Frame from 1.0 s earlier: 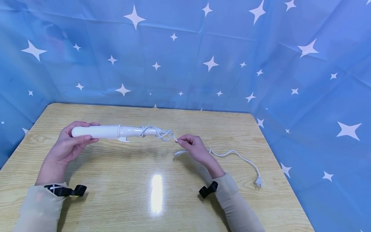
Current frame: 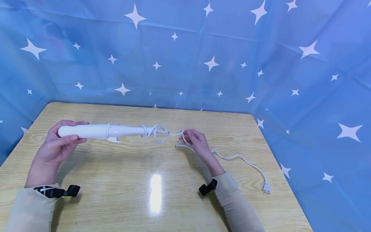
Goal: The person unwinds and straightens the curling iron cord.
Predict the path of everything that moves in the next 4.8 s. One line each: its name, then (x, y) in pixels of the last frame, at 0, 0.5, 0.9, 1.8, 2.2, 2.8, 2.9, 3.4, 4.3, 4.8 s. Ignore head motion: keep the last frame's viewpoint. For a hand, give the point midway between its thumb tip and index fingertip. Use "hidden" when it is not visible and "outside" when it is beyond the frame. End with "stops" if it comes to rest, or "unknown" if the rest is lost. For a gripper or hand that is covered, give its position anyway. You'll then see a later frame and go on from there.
white curling iron: (106, 131) (109, 135) (109, 133) (102, 131) (105, 132) (112, 136) stops
white power cord with plug: (183, 143) (185, 145) (189, 143) (192, 144) (197, 142) (200, 133) (200, 133) (199, 133) (201, 131) (203, 131)
left hand: (81, 131) (85, 133) (85, 132) (77, 133) (79, 133) (87, 136) (88, 136) (89, 136) (88, 135) (86, 135)
right hand: (189, 132) (185, 135) (182, 143) (199, 138) (193, 141) (182, 140) (180, 141) (177, 149) (188, 143) (199, 138)

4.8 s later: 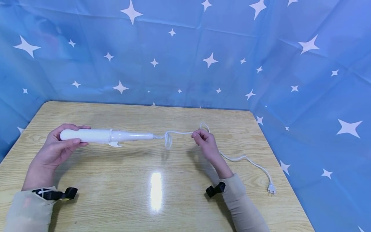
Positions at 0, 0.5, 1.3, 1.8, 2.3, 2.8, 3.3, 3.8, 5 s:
white curling iron: (107, 136) (107, 136) (110, 136) (113, 137) (104, 136) (82, 134) (77, 132) (73, 129) (68, 126)
white power cord with plug: (202, 129) (204, 128) (209, 131) (208, 136) (210, 133) (208, 137) (207, 141) (206, 149) (205, 149)
left hand: (83, 135) (83, 136) (86, 136) (89, 136) (80, 136) (56, 137) (51, 132) (48, 124) (41, 118)
right hand: (198, 136) (200, 137) (187, 136) (178, 140) (190, 137) (211, 128) (207, 128) (198, 128) (188, 131)

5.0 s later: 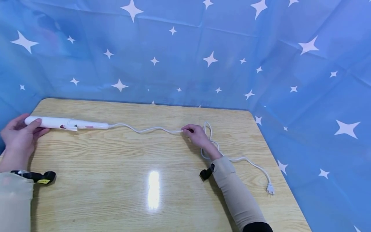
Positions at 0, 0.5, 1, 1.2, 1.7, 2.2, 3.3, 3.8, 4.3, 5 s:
white power cord with plug: (204, 148) (205, 148) (205, 148) (205, 148) (205, 148) (206, 147) (198, 122) (205, 121) (210, 125) (216, 118)
left hand: (39, 116) (37, 117) (37, 121) (40, 119) (85, 122) (88, 126) (87, 126) stops
right hand: (187, 130) (196, 131) (225, 135) (227, 141) (227, 144) (218, 152) (251, 123) (272, 116) (289, 114) (310, 101)

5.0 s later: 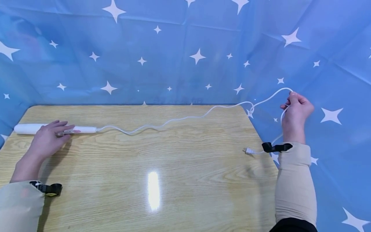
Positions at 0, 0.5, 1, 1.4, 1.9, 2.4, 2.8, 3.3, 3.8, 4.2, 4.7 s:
white power cord with plug: (206, 115) (205, 113) (202, 111) (203, 111) (203, 120) (203, 118) (202, 127) (202, 128) (202, 128) (202, 128) (203, 125)
right hand: (295, 92) (278, 95) (261, 103) (251, 113) (228, 133) (229, 125) (218, 126) (219, 114) (224, 121) (222, 125) (229, 118)

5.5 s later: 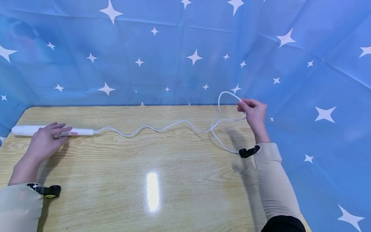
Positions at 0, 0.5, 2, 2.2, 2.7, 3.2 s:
right hand: (244, 100) (244, 102) (211, 124) (210, 124) (217, 118) unknown

